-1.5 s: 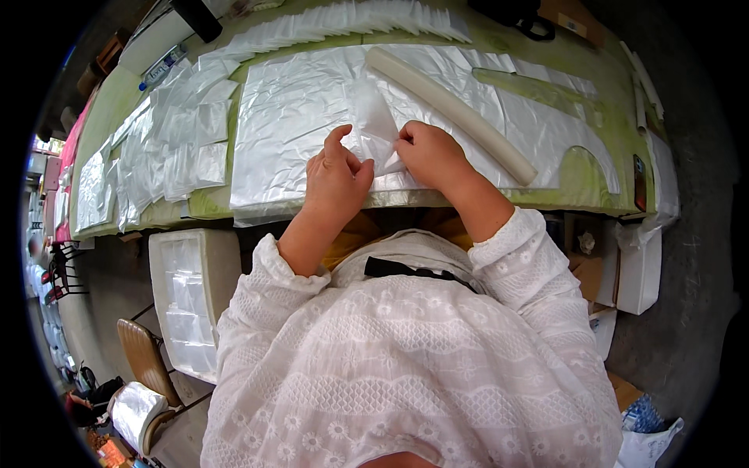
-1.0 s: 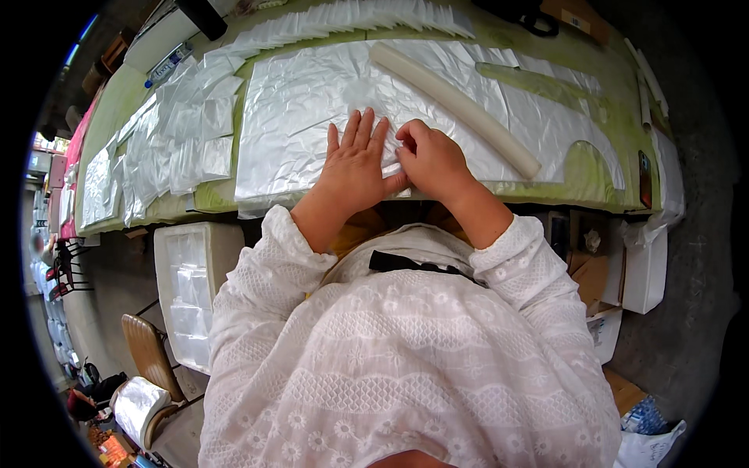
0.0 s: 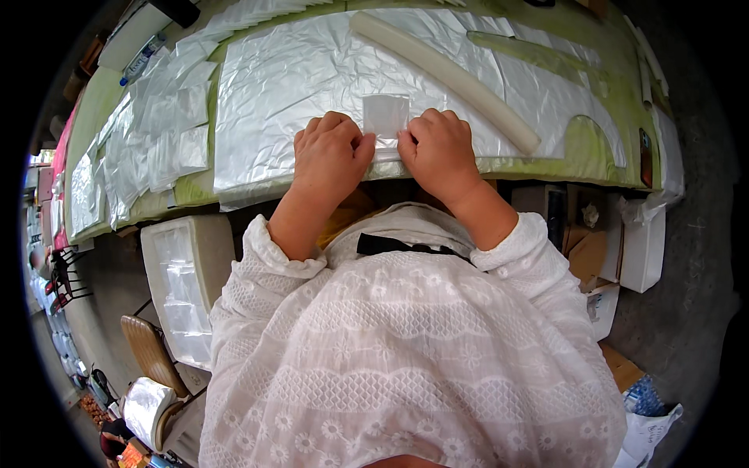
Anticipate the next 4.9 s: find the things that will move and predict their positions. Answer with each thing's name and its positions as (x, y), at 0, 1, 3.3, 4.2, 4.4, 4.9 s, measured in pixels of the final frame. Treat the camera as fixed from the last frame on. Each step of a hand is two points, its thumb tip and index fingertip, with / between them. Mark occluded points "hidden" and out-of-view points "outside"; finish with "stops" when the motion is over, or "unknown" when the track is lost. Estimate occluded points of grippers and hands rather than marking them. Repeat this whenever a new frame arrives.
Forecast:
thin white plastic apron: (385, 126) (358, 198) hidden hidden hidden hidden
thin white plastic apron: (392, 82) (392, 82) (392, 82) (454, 89) (458, 87) (472, 109)
left hand: (365, 140)/(357, 133) (350, 207)/(346, 177) outside (525, 128)/(517, 127) (526, 120)/(520, 122) (532, 56)/(519, 51)
right hand: (402, 136)/(416, 142) (395, 203)/(380, 181) (500, 167)/(507, 147) (529, 187)/(531, 177) (542, 140)/(547, 126) (540, 105)/(547, 77)

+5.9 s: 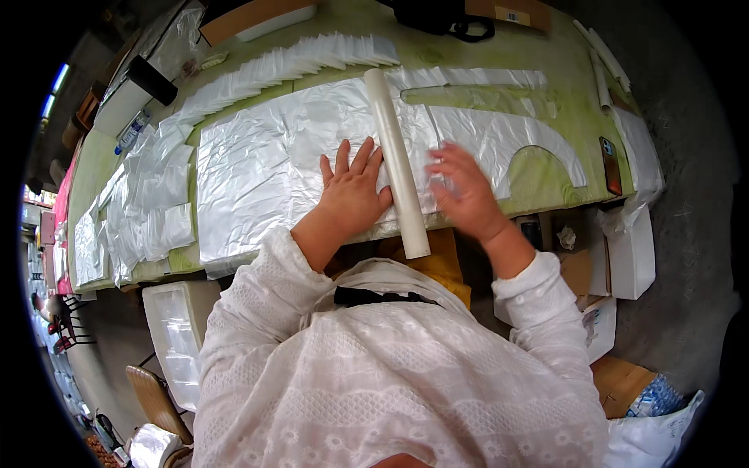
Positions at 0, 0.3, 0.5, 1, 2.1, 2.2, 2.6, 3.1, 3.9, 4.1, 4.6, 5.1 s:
long cream-white tube: (396, 158) (373, 165) (349, 166) (326, 166) (322, 171) (326, 168) (322, 170) (292, 175) (203, 182) (200, 182) (306, 182) (354, 190)
thin white plastic apron: (369, 158) (371, 157) (371, 159) (364, 157) (346, 161) (344, 150) (330, 160) (300, 155) (206, 162) (202, 160) (303, 158) (317, 129)
left hand: (381, 187)/(374, 150) (387, 162)/(390, 147) (367, 184)/(368, 165) (342, 208)/(342, 177) (334, 206)/(326, 164) (335, 204)/(328, 162) (331, 205)/(319, 161) (304, 169)/(312, 149) (223, 183)/(203, 156) (211, 186)/(196, 158) (292, 136)/(259, 125) (311, 116)/(279, 99)
right hand: (436, 187)/(431, 171) (388, 210)/(386, 195) (391, 185)/(387, 161) (352, 108)/(372, 60) (351, 150)/(355, 119) (371, 98)/(394, 68) (447, 126)/(448, 112) (284, 248)/(282, 242) (364, 268)/(356, 265) (363, 266)/(355, 265) (328, 259)/(322, 234) (378, 259)/(374, 232)

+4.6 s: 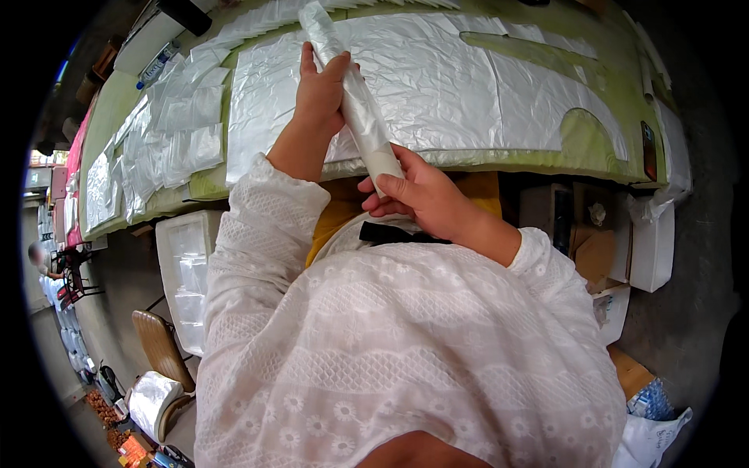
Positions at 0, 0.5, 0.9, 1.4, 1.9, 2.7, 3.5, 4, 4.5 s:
long cream-white tube: (357, 105) (406, 121) (445, 170) (417, 79) (437, 65) (447, 75) stops
thin white plastic apron: (349, 88) (366, 62) (346, 67) (348, 122) (369, 119) (378, 108) (374, 101) (392, 158) (391, 125)
left hand: (349, 56)/(308, 47) (368, 43)/(331, 25) (331, 38)/(322, 30) (363, 77)/(366, 72) (371, 194)/(378, 190) (367, 149)/(353, 110) (397, 164)/(393, 101) (369, 181)/(388, 151) (373, 137)/(365, 137)
right hand: (379, 181)/(371, 158) (431, 188)/(425, 164) (502, 268)/(492, 232) (476, 142)/(476, 103) (462, 114)/(455, 73) (391, 130)/(395, 135) (395, 135)/(394, 114) (427, 171)/(408, 158) (408, 134)/(418, 137)

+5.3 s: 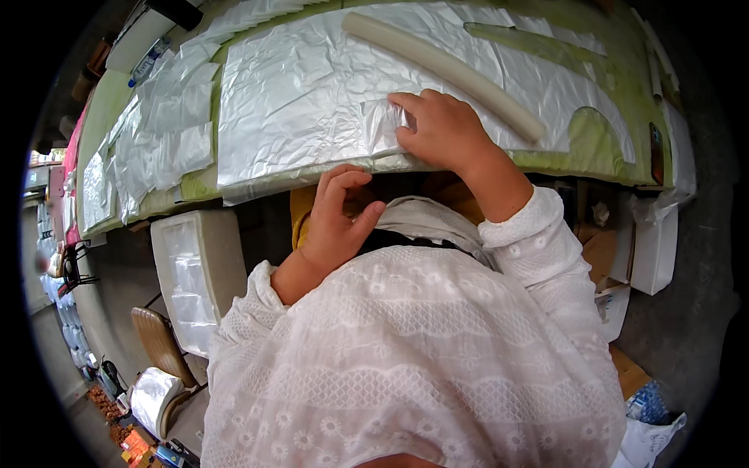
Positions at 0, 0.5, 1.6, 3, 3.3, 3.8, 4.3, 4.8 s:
long cream-white tube: (451, 70) (451, 70) (463, 80) (466, 88) stops
thin white plastic apron: (384, 126) (266, 155) (187, 152) hidden hidden hidden hidden hidden
thin white plastic apron: (392, 80) (392, 80) (392, 80) (501, 89) (515, 95) (538, 99) (531, 90) (540, 104)
left hand: (378, 209)/(364, 172) (261, 170)/(253, 140) (214, 153)/(211, 134) (529, 117)/(522, 116) (533, 113)/(526, 113) (540, 105)/(529, 105) (492, 33)/(485, 31) (548, 54)/(538, 56)
right hand: (406, 129)/(397, 102) (406, 193)/(396, 176) (474, 157)/(492, 118) (552, 178)/(559, 165) (544, 152)/(546, 142) (562, 97)/(578, 70) (573, 94)/(603, 82) (543, 95)/(555, 64)

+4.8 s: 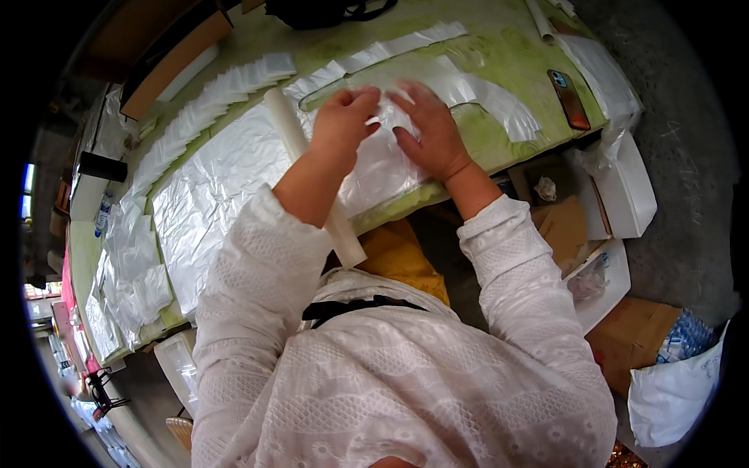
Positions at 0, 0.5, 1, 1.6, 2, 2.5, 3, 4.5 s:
long cream-white tube: (305, 164) (305, 164) (305, 164) (278, 195) (254, 205) (248, 208) (211, 233) (246, 228)
thin white plastic apron: (363, 158) (304, 188) (309, 177) (296, 179) (289, 182) (262, 191) (215, 221) (252, 197)
left hand: (373, 89)/(373, 92) (188, 226)/(187, 226) (307, 188)/(294, 162) (303, 190)/(303, 176) (277, 229)/(270, 203) (234, 230)/(219, 211) (206, 258)/(201, 249) (229, 196)/(205, 183)
right hand: (397, 127)/(388, 92) (421, 107)/(424, 90) (409, 125)/(405, 110) (307, 233)/(294, 217) (288, 154)/(287, 122) (258, 252)/(239, 238) (297, 282)/(281, 281) (269, 296)/(269, 264)

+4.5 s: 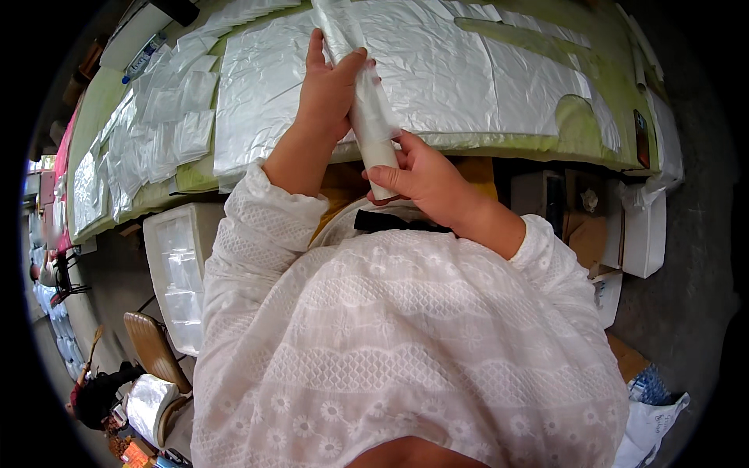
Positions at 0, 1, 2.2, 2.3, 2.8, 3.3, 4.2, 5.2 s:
long cream-white tube: (363, 94) (433, 70) (457, 53) stops
thin white plastic apron: (357, 76) (347, 112) (387, 124) (386, 100) (380, 86) (401, 126) (402, 106) (376, 183)
left hand: (364, 53)/(320, 37) (363, 66)/(368, 59) (370, 147)/(378, 114) (376, 129)/(369, 120) (392, 115)/(382, 77) (385, 180)/(410, 138) (384, 113)/(372, 114) (372, 168)/(382, 162)
right hand: (372, 171)/(370, 143) (493, 145)/(502, 116) (405, 137)/(403, 127) (403, 106)/(406, 109) (396, 93)/(404, 92) (418, 166)/(415, 146) (419, 119)/(426, 121) (405, 186)/(393, 164)

